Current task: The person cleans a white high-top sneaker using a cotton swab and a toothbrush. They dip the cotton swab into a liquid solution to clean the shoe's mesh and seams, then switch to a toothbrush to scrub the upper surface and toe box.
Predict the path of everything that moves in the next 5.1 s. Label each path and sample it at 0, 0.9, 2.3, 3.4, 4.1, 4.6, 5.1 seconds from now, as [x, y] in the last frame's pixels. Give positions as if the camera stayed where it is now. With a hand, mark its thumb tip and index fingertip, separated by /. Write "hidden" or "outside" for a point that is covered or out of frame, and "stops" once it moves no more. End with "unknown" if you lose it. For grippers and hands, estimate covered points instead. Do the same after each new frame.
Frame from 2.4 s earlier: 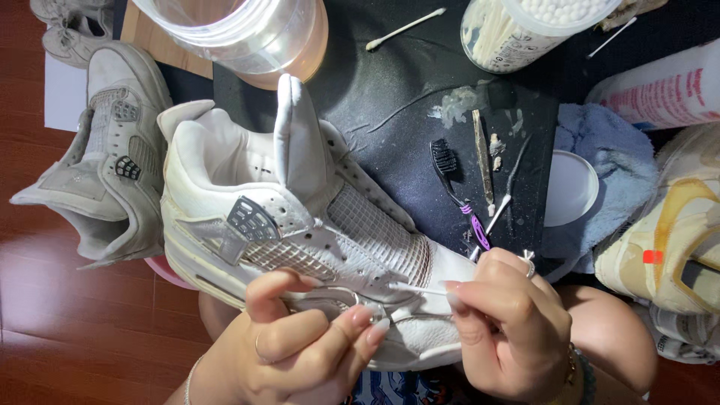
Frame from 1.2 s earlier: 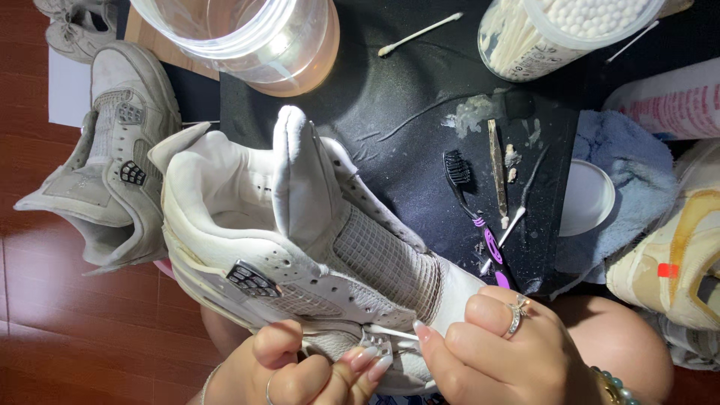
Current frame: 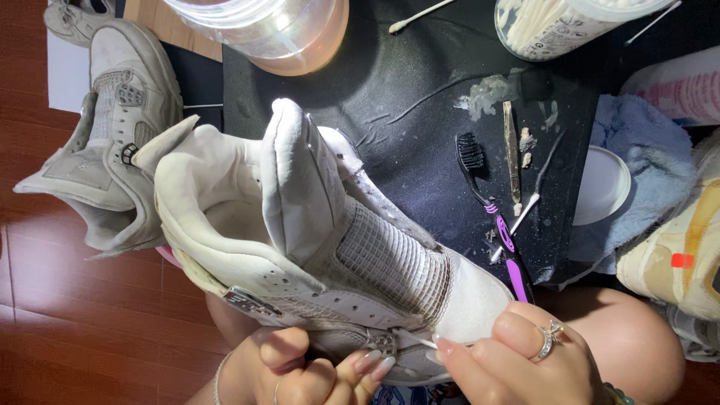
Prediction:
white high-top sneaker: [326, 253] [317, 249] [318, 255] [361, 241] [343, 255] [340, 237] [336, 235]
cotton swab: [425, 342] [416, 331] [508, 275] [508, 268] outside outside outside
left hand: [319, 353]/[302, 341] [344, 350]/[342, 348] [364, 348]/[374, 306] [298, 294]/[280, 297] [260, 308]/[291, 291] [244, 339]/[266, 308] [236, 342]/[253, 312]
right hand: [449, 343]/[447, 342] [457, 347]/[437, 327] [523, 283]/[515, 277] [495, 295]/[497, 285] outside outside outside

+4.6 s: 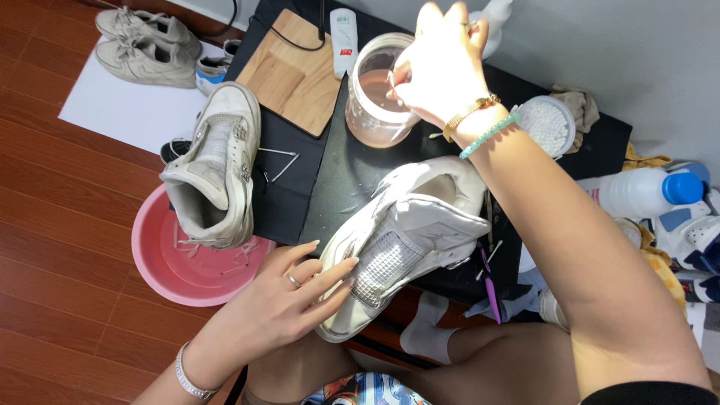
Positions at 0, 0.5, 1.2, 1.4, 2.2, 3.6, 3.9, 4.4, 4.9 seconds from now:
white high-top sneaker: [403, 242] [405, 239] [407, 227] [405, 232] [404, 223] [406, 208] [408, 204] [404, 197] [387, 195]
cotton swab: [393, 81] [382, 82] [445, 79] [459, 76] [501, 83] [464, 248] [449, 252] [436, 228] [409, 233]
left hand: [316, 310]/[343, 285] [313, 310]/[339, 284] [387, 313]/[400, 267] [372, 309]/[401, 269] [358, 311]/[360, 221] [346, 268]/[361, 209] [346, 266]/[358, 214] [335, 255]/[350, 225] [350, 287]/[354, 257]
right hand: [394, 98]/[402, 94] [391, 83]/[400, 86] [444, 78]/[454, 77] [450, 84]/[458, 81] [506, 85]/[502, 83] [469, 256]/[465, 255] [448, 256]/[450, 250] [438, 233]/[440, 225] [407, 237]/[410, 234]

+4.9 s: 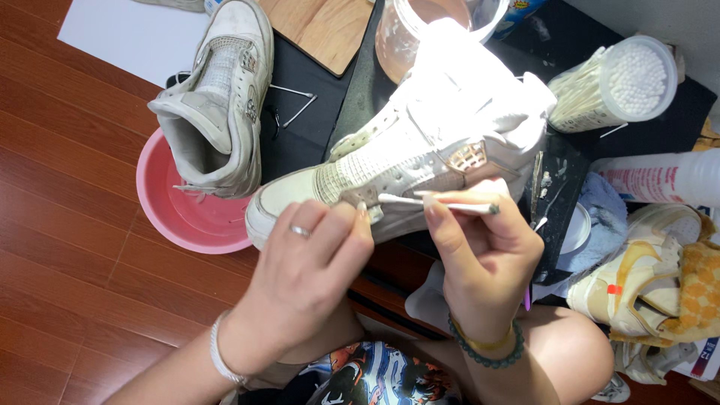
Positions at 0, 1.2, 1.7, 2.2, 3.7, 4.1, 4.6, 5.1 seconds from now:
white high-top sneaker: [416, 152] [398, 156] [399, 159] [399, 178] [427, 233] [418, 272] [401, 284] [408, 286]
cotton swab: [436, 204] [389, 207] [383, 203] [391, 226] [432, 277] [430, 280] [448, 295] [444, 279]
left hand: [356, 259]/[365, 226] [356, 221]/[363, 230] [359, 227]/[358, 241] [361, 242]/[358, 258] [394, 271]/[387, 281] [334, 301]/[369, 340] [315, 346]/[314, 356] [358, 331]/[353, 329]
right hand: [434, 208]/[437, 204] [417, 225]/[404, 205] [417, 225]/[401, 199] [426, 245]/[411, 220] [452, 298]/[451, 276] [462, 300]/[448, 279] [488, 321]/[468, 305] [486, 297]/[465, 282]

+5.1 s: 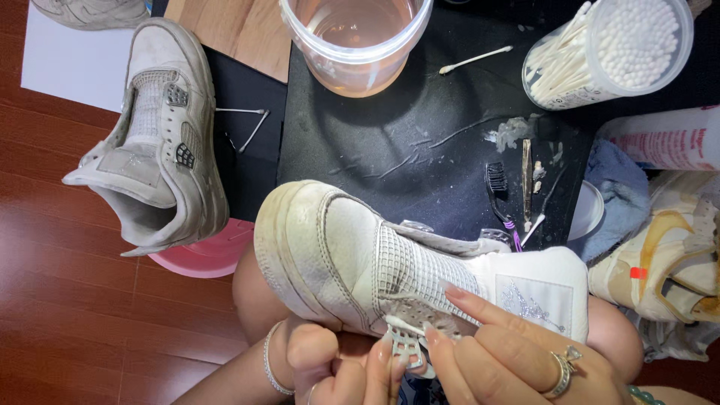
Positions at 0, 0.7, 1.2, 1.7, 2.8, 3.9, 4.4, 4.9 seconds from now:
white high-top sneaker: [419, 276] [410, 266] [402, 266] [379, 261] [382, 254] [378, 246] [369, 242] [349, 244]
cotton swab: [414, 330] [524, 324] [517, 340] [531, 333] [542, 353] [519, 366] [497, 353] [512, 367]
left hand: [372, 330]/[366, 329] [372, 289]/[368, 301] [412, 295]/[389, 266] [428, 372]/[442, 393] [453, 378]/[460, 392] [442, 367]/[439, 371] [435, 373]/[430, 377] [423, 403]/[404, 375]
right hand: [469, 343]/[437, 337] [540, 355]/[561, 335] [523, 344]/[548, 340] [536, 333]/[554, 324] [540, 365]/[555, 351] [537, 383]/[549, 376] [515, 385]/[518, 364] [524, 374]/[540, 361]

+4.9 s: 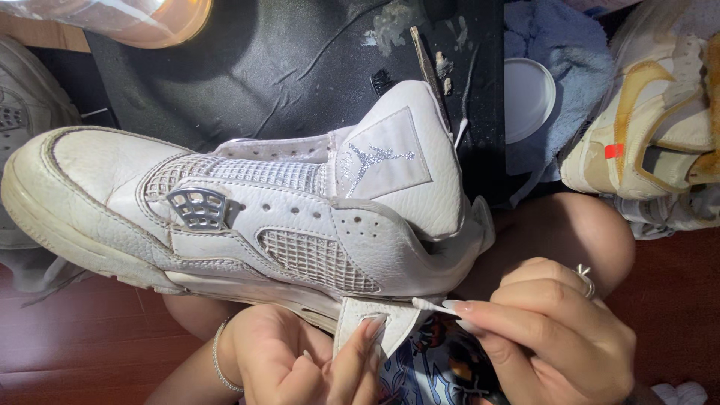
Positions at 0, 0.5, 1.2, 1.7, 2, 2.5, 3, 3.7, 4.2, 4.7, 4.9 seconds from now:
white high-top sneaker: [253, 219] [257, 211] [261, 213] [254, 214] [254, 221] [259, 219] [264, 212] [268, 206] [261, 229] [251, 229] [258, 231]
cotton swab: [444, 309] [419, 303] [433, 307] [416, 312] [433, 311] [399, 312] [413, 303] [432, 313] [510, 74] [493, 54] [482, 58]
left hand: [366, 368]/[351, 341] [366, 364]/[360, 341] [363, 360]/[359, 341] [365, 364]/[363, 340] [370, 367]/[359, 338] [379, 363]/[357, 343] [371, 364]/[359, 341] [373, 334]/[370, 335] [376, 381]/[365, 343] [395, 388]/[369, 338] [377, 349]/[368, 342]
right hand: [463, 314]/[471, 296] [446, 311]/[443, 295] [457, 311]/[459, 302] [439, 311]/[446, 303] [462, 319]/[462, 309] [432, 329]/[422, 311] [452, 328]/[443, 307] [461, 324]/[460, 307] [520, 78]/[538, 66] [507, 116]/[521, 98] [523, 213]/[535, 205]

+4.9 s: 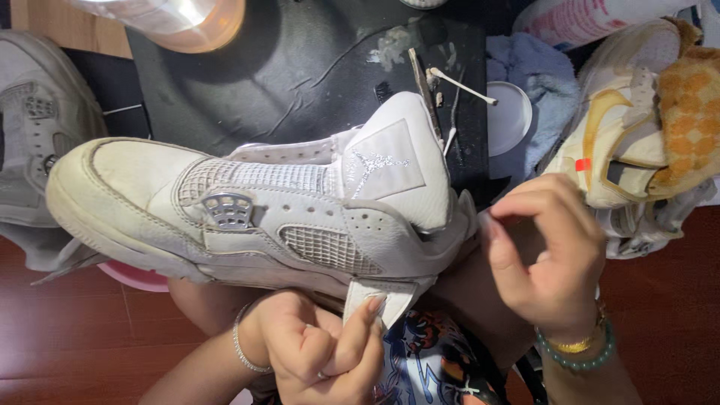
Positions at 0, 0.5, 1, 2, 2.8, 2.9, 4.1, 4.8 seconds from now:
white high-top sneaker: [264, 219] [279, 214] [282, 200] [264, 218] [306, 190] [318, 184] [338, 193] [338, 193]
purple and black toothbrush: [384, 92] [384, 92] [440, 290] [520, 189] [489, 165] [530, 171] [621, 173] [645, 81]
clear plastic jar of solution: [180, 19] [180, 19] [180, 19] [180, 19] [180, 19] [180, 19] [180, 19] outside
left hand: [362, 328]/[354, 326] [365, 333]/[356, 356] [371, 337]/[363, 361] [361, 372]/[353, 367] [322, 309]/[277, 342] [334, 326]/[279, 363] [203, 213]/[161, 179] [237, 20]/outside
right hand: [492, 216]/[501, 210] [458, 221]/[464, 186] [520, 278]/[514, 262] [534, 225]/[507, 233] [453, 266]/[444, 226] [464, 271]/[480, 251] [514, 212]/[535, 208] [557, 122]/[586, 121]

